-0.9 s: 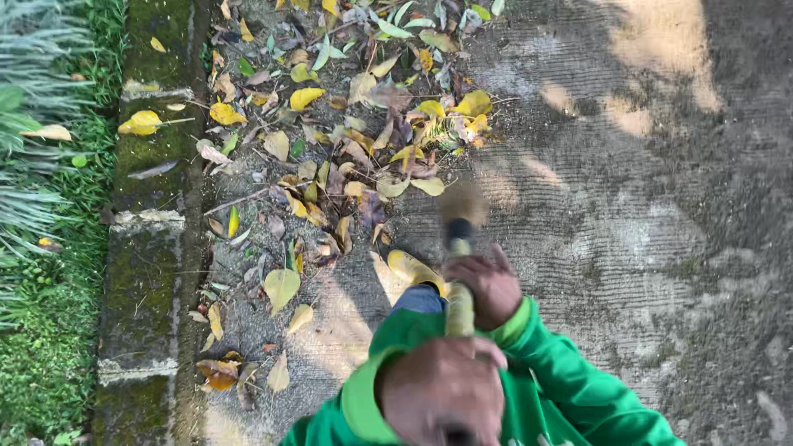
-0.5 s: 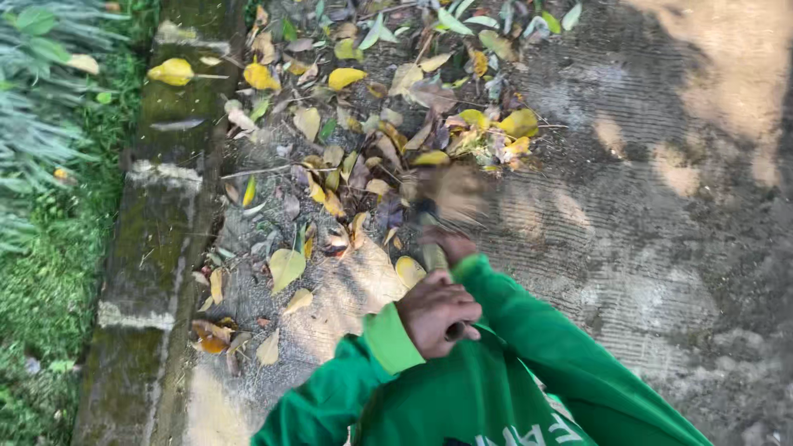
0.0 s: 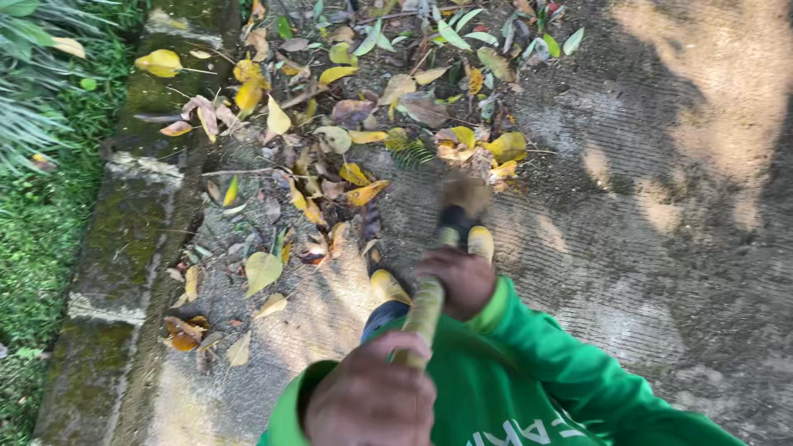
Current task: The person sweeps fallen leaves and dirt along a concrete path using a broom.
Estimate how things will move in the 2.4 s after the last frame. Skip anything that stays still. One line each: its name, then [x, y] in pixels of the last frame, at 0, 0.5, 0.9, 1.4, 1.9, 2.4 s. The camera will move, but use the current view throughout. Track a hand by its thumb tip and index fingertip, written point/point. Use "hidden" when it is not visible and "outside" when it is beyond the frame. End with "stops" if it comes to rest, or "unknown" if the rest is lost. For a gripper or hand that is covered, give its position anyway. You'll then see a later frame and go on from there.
bamboo-handled stick broom: [447, 243] [496, 191] [557, 169] [483, 136] [586, 151] [620, 55]
left hand: outside/[416, 435] [581, 260]/[564, 251] [621, 321]/[605, 312] [652, 261]/[625, 245] [654, 184]/[637, 176] [673, 174]/[670, 156]
right hand: [428, 296]/[419, 273] [466, 205]/[455, 199] [517, 242]/[514, 220] [453, 192]/[450, 173] [539, 167]/[537, 147] [560, 148]/[553, 127]

